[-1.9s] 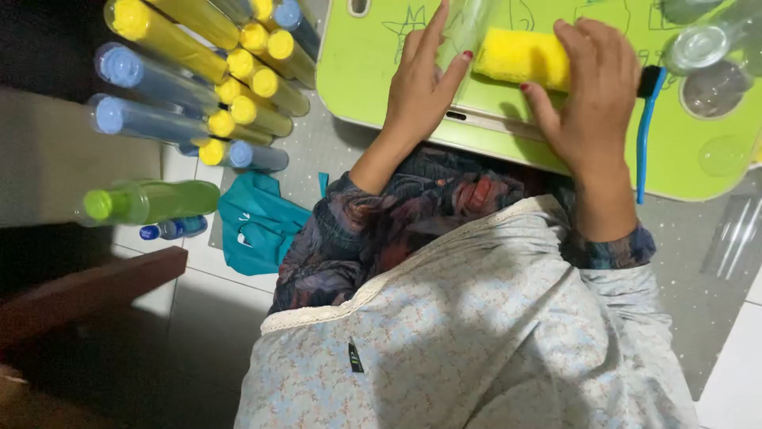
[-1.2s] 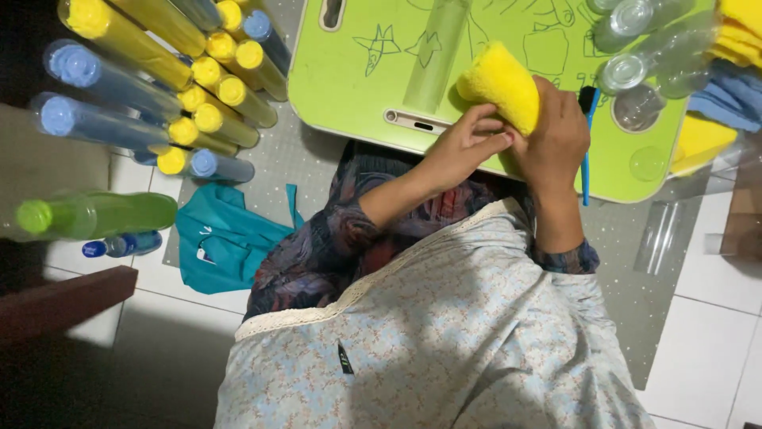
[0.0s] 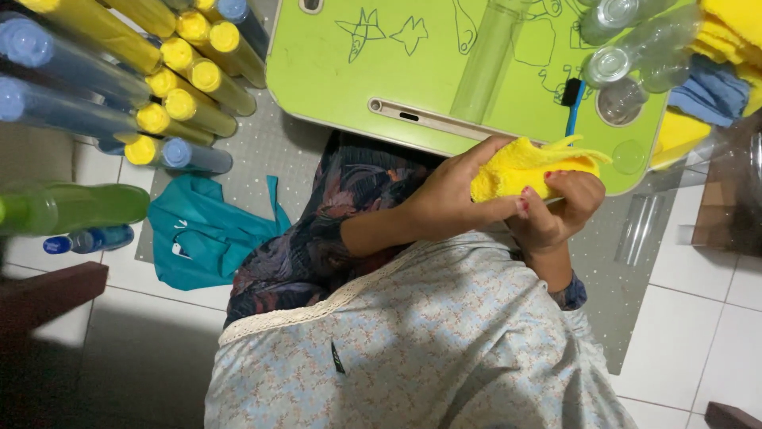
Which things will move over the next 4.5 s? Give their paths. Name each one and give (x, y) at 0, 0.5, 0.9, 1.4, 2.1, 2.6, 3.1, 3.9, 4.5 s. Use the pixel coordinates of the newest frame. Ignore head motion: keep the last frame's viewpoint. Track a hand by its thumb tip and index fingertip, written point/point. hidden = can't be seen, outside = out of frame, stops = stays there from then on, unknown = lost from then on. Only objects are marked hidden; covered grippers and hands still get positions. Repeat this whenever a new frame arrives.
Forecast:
rolled yellow cloth: (527, 169) (517, 168) (489, 148) (509, 103) (527, 75) (506, 77) (481, 79) stops
clear plastic tube: (486, 63) (486, 63) (486, 63) (443, 55) (431, 12) (431, 12) (421, 12) (428, 18) (438, 15)
left hand: (521, 208)/(523, 144) (480, 170)/(505, 154) (475, 141)/(486, 140) (467, 55)/outside (447, 20)/(443, 8) (461, 32)/(455, 13) (465, 31)/(460, 24) (470, 35)/(464, 21) (470, 33)/(474, 28)
right hand: (514, 202)/(524, 195) (523, 185)/(541, 132) (489, 162)/(499, 128) (512, 134)/(533, 90) (524, 97)/(551, 70) (510, 97)/(509, 76) (474, 103)/(478, 88) (477, 86)/(480, 84) (483, 93)/(484, 80)

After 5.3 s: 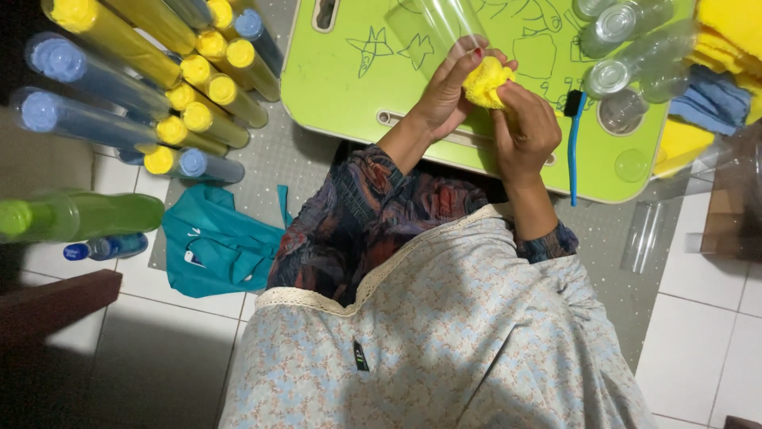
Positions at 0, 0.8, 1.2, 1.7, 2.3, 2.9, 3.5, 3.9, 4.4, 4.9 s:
rolled yellow cloth: (488, 85) (488, 85) (500, 94) (512, 139) (519, 136) (500, 118) (515, 107) (516, 93) (518, 68) (497, 59)
clear plastic tube: (454, 26) (456, 26) (472, 36) (502, 43) (498, 46) (448, 44) (486, 46) (487, 38) outside outside
left hand: (479, 55)/(486, 45) (484, 62)/(492, 50) (496, 66)/(501, 52) (532, 105)/(532, 74) (539, 111)/(530, 88) (491, 69)/(485, 65) (520, 77)/(521, 70) (532, 62)/(522, 54) (530, 37)/(533, 20) (495, 21)/(494, 3)
right hand: (500, 102)/(503, 92) (495, 100)/(502, 95) (512, 106)/(517, 98) (528, 128)/(539, 125) (534, 130)/(545, 139) (491, 145)/(517, 110) (518, 119)/(531, 119) (509, 121)/(518, 117) (516, 108)/(539, 95) (495, 111)/(526, 80)

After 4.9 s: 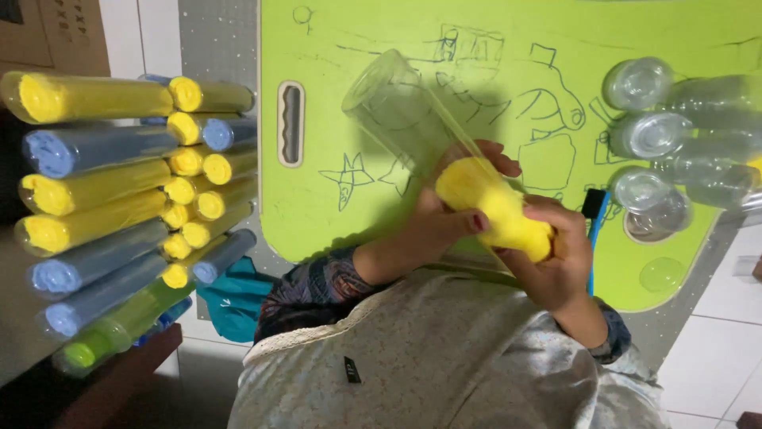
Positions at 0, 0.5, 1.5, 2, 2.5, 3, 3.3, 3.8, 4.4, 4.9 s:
rolled yellow cloth: (494, 210) (486, 202) (480, 209) (479, 212) (479, 210) (473, 190) (483, 206) (483, 210) (479, 204) (469, 187)
clear plastic tube: (436, 149) (424, 150) (411, 157) (409, 157) (422, 170) (414, 137) (425, 148) (429, 160) (421, 150) (407, 141)
left hand: (482, 222)/(490, 141) (489, 208)/(489, 169) (482, 217)/(485, 172) (485, 222)/(487, 177) (500, 237)/(499, 184) (472, 184)/(479, 158) (485, 207)/(494, 175) (506, 237)/(504, 183) (491, 214)/(496, 178) (471, 189)/(476, 157)
right hand: (496, 247)/(533, 213) (500, 238)/(505, 239) (499, 251)/(521, 240) (500, 277)/(527, 229) (510, 237)/(528, 244) (475, 242)/(509, 221) (498, 247)/(519, 244) (506, 242)/(536, 239) (500, 246)/(522, 250) (488, 248)/(524, 234)

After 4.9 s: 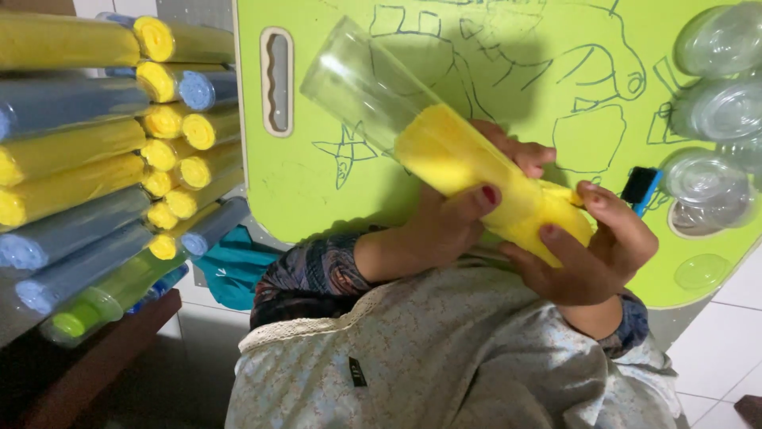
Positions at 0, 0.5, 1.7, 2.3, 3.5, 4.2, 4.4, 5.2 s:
rolled yellow cloth: (491, 181) (491, 183) (483, 169) (496, 191) (495, 190) (476, 167) (476, 166) (482, 170)
clear plastic tube: (419, 124) (431, 122) (424, 122) (432, 151) (437, 162) (426, 131) (430, 131) (431, 134)
left hand: (497, 190)/(504, 147) (508, 201)/(516, 160) (498, 185)/(506, 146) (513, 247)/(530, 167) (527, 240)/(538, 179) (504, 191)/(521, 155) (504, 189)/(519, 152) (514, 205)/(531, 173)
right hand: (507, 249)/(552, 237) (521, 242)/(546, 244) (508, 262)/(562, 239) (597, 287)/(574, 199) (546, 226)/(586, 210) (486, 213)/(537, 227) (532, 220)/(537, 228) (525, 238)/(551, 227)

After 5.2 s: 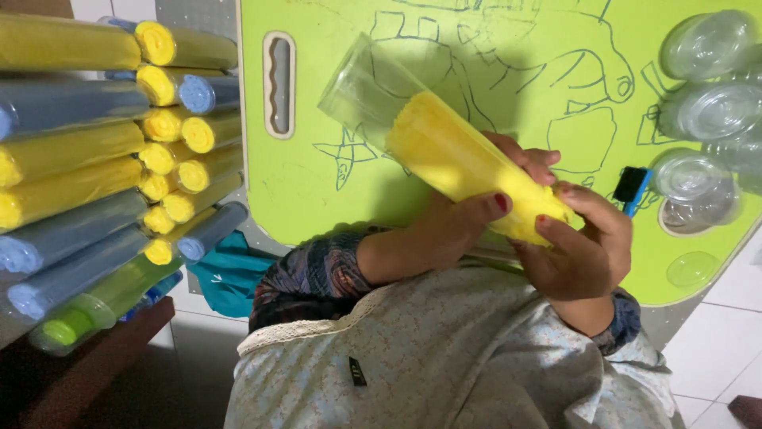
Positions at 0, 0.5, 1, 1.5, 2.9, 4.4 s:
rolled yellow cloth: (479, 169) (468, 163) (472, 176) (466, 170) (453, 146) (457, 150)
left hand: (512, 200)/(527, 170) (498, 189)/(520, 156) (515, 221)/(538, 190) (507, 217)/(528, 177) (483, 188)/(522, 173) (487, 190)/(523, 170)
right hand: (521, 236)/(546, 224) (520, 228)/(525, 236) (521, 249)/(534, 255) (521, 248)/(534, 244) (507, 253)/(548, 247) (520, 239)/(531, 222)

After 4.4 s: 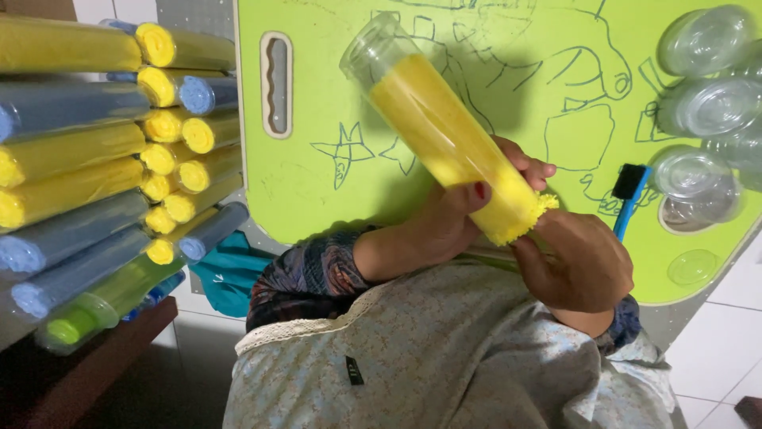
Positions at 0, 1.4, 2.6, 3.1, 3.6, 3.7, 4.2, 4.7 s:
rolled yellow cloth: (456, 149) (493, 154) (486, 161) (479, 157) (472, 147) (475, 149) (482, 151) (473, 140)
clear plastic tube: (438, 129) (460, 137) (453, 140) (452, 134) (447, 126) (448, 126) (452, 132) (452, 125)
left hand: (484, 188)/(521, 168) (504, 188)/(522, 129) (519, 203)/(519, 154) (524, 209)/(520, 156) (513, 184)/(531, 161) (513, 189)/(528, 159) (521, 199)/(523, 144) (501, 171)/(541, 150)
right hand: (520, 238)/(532, 221) (560, 225)/(562, 229) (535, 226)/(558, 247) (553, 225)/(558, 227) (520, 255)/(536, 222) (563, 271)/(581, 231) (544, 211)/(585, 205) (521, 247)/(544, 207)

